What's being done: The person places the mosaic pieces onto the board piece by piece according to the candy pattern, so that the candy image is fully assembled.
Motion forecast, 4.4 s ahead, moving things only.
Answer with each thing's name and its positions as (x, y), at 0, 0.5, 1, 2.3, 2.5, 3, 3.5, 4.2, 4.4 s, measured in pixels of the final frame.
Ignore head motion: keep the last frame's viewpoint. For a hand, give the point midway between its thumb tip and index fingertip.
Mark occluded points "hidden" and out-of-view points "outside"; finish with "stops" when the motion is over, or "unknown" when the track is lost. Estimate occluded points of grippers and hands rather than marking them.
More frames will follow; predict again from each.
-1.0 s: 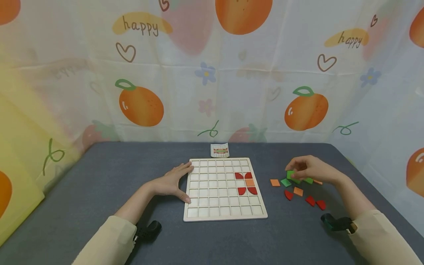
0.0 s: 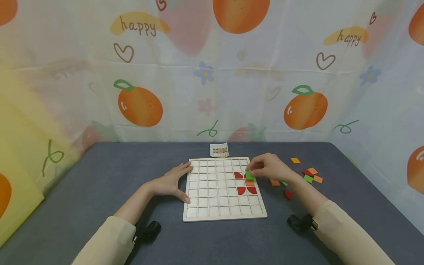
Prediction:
light green square tile: (249, 175) (241, 182) stops
teal green square tile: (284, 184) (284, 184) (284, 184) (284, 184) (284, 184) (284, 184) (285, 182) (276, 177) (274, 175)
right hand: (244, 173) (235, 178) (235, 180) (243, 171) (253, 170) (276, 178) (277, 181) (271, 176) (268, 174)

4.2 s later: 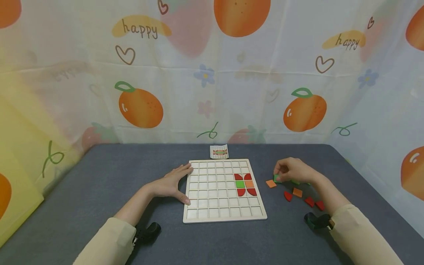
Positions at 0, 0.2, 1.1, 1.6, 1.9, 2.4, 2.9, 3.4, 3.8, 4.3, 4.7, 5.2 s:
teal green square tile: (276, 178) (274, 177) (247, 177) (233, 181) (231, 183) stops
right hand: (271, 178) (268, 176) (241, 175) (228, 179) (226, 181) (226, 183) (226, 183) (231, 171) (250, 168) (282, 173) (288, 179) (287, 179)

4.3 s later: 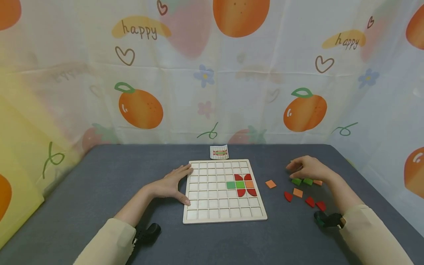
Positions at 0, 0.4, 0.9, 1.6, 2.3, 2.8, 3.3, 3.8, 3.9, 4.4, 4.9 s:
light green square tile: (297, 181) (295, 180) (295, 179) (287, 175) (256, 170) (235, 173) (223, 181) (222, 184) stops
right hand: (282, 173) (288, 179) (288, 180) (281, 175) (250, 169) (230, 171) (218, 178) (217, 183) (217, 184) (216, 184) (215, 178)

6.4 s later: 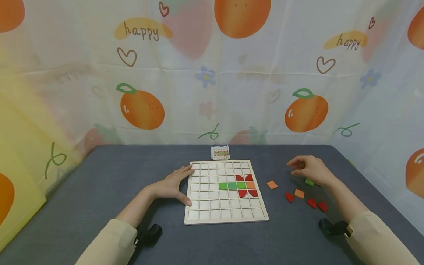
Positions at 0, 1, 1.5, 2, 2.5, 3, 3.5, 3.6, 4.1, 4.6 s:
light green square tile: (309, 182) (308, 180) (308, 180) (308, 180) (306, 179) (296, 172) (276, 173) (271, 173) (251, 175) (234, 179)
right hand: (284, 169) (301, 181) (301, 182) (301, 182) (297, 178) (288, 171) (268, 172) (264, 172) (245, 174) (229, 176)

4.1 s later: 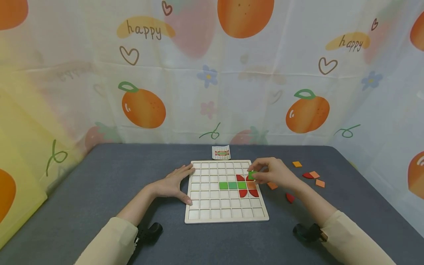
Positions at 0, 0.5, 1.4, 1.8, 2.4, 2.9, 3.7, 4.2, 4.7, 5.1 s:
light green square tile: (252, 175) (235, 178) (215, 184) stops
right hand: (246, 174) (230, 176) (210, 181) (209, 182) (211, 184) (211, 182) (241, 159) (264, 158) (285, 156) (288, 161)

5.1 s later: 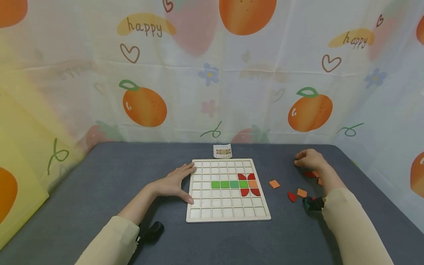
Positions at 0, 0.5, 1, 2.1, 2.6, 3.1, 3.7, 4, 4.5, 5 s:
yellow-orange square tile: (298, 163) (297, 164) (294, 159) (262, 161) (243, 177) (237, 190) stops
right hand: (290, 160) (288, 163) (288, 158) (256, 159) (238, 174) (231, 186) (230, 187) (230, 189) (230, 189) (245, 176)

